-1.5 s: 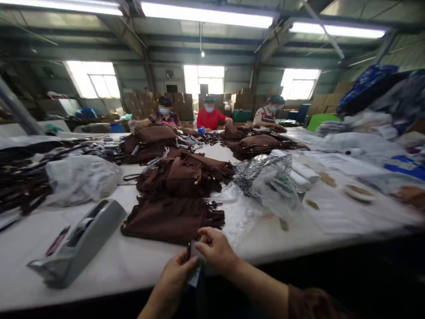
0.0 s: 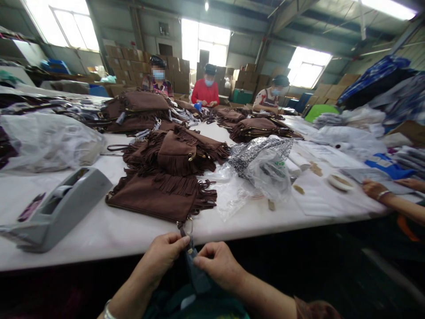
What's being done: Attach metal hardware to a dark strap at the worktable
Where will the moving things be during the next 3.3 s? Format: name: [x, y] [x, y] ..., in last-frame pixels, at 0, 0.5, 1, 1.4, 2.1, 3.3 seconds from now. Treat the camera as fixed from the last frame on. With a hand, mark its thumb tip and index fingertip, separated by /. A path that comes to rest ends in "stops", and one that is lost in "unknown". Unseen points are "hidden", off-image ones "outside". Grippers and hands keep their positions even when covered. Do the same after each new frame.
translucent gray wrapping strip: [199, 270] [196, 268] [196, 270] [194, 275] [192, 271] [184, 279]
left hand: [192, 236]/[187, 248] [192, 236]/[186, 247] [193, 235]/[185, 248] [193, 237]/[185, 250] [192, 239]/[185, 251] [180, 247]/[174, 266]
right hand: [197, 261]/[197, 266] [200, 264]/[199, 267] [197, 264]/[197, 266] [194, 268]/[197, 270] [192, 263]/[196, 265] [182, 245]/[187, 251]

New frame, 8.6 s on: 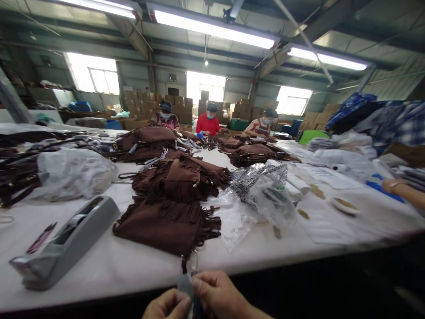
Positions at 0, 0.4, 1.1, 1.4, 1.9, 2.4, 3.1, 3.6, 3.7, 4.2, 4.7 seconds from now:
translucent gray wrapping strip: [186, 291] [198, 299] [203, 303] [202, 299] [197, 309] [196, 313] [197, 316] [195, 315] stops
right hand: [192, 279]/[192, 294] [197, 292]/[202, 298] [204, 292]/[205, 295] [203, 290]/[204, 294] [198, 302]/[197, 305] [197, 301]/[193, 309] [198, 306]/[193, 310] [198, 311]/[196, 311] [199, 310]/[197, 311] [199, 310]/[202, 311] [198, 311]/[203, 309]

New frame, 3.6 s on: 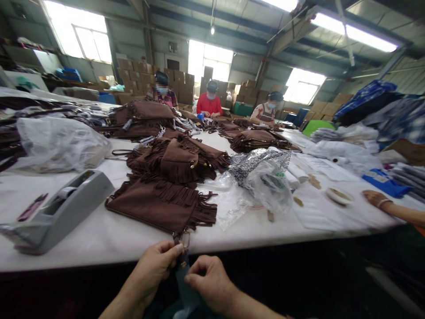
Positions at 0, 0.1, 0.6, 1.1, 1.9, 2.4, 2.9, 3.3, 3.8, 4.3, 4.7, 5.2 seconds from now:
right hand: [189, 280]/[187, 280] [190, 280]/[188, 281] [190, 280]/[192, 280] [189, 280]/[194, 279] [190, 284]/[195, 280] [190, 279]/[195, 277] [191, 279]/[194, 278] [190, 280]/[194, 277] [188, 276]/[192, 274] [181, 270]/[189, 272] [182, 276]/[189, 275] [184, 277]/[189, 275]

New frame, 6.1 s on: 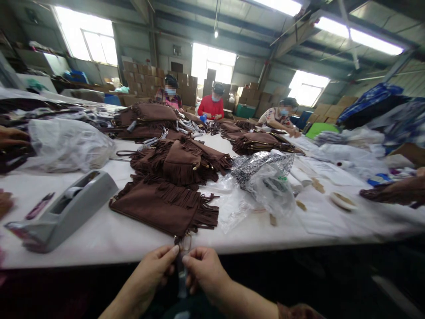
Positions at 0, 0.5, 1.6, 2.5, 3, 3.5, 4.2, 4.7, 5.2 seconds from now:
translucent gray wrapping strip: [183, 275] [173, 268] [173, 251] [163, 259] [162, 259] [161, 261] [160, 262] [166, 257] [167, 256]
left hand: [182, 245]/[181, 257] [173, 256]/[177, 270] [176, 249]/[176, 266] [164, 273]/[162, 269] [160, 273]/[165, 266] [159, 268]/[164, 260] [163, 249]/[164, 255] [173, 251]/[169, 260] [168, 253]/[171, 260]
right hand: [179, 255]/[185, 263] [177, 252]/[178, 253] [177, 250]/[175, 255] [174, 245]/[173, 242] [173, 246]/[173, 244] [172, 250]/[172, 246] [170, 251]/[171, 247] [172, 252]/[169, 249] [174, 252]/[173, 252]

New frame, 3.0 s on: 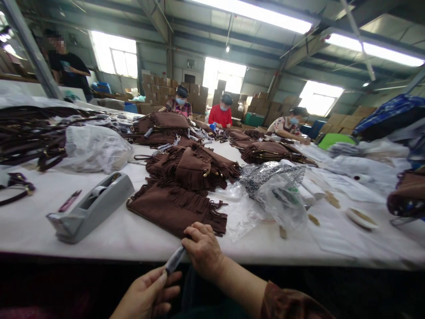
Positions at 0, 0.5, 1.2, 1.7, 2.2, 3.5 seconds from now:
left hand: [173, 272]/[176, 267] [172, 268]/[175, 261] [176, 249]/[176, 256] [184, 253]/[180, 262] [179, 254]/[181, 262] [172, 258]/[177, 267]
right hand: [184, 248]/[184, 246] [183, 252]/[183, 249] [181, 253]/[182, 249] [184, 254]/[181, 251] [184, 255]/[184, 254] [183, 260]/[184, 254]

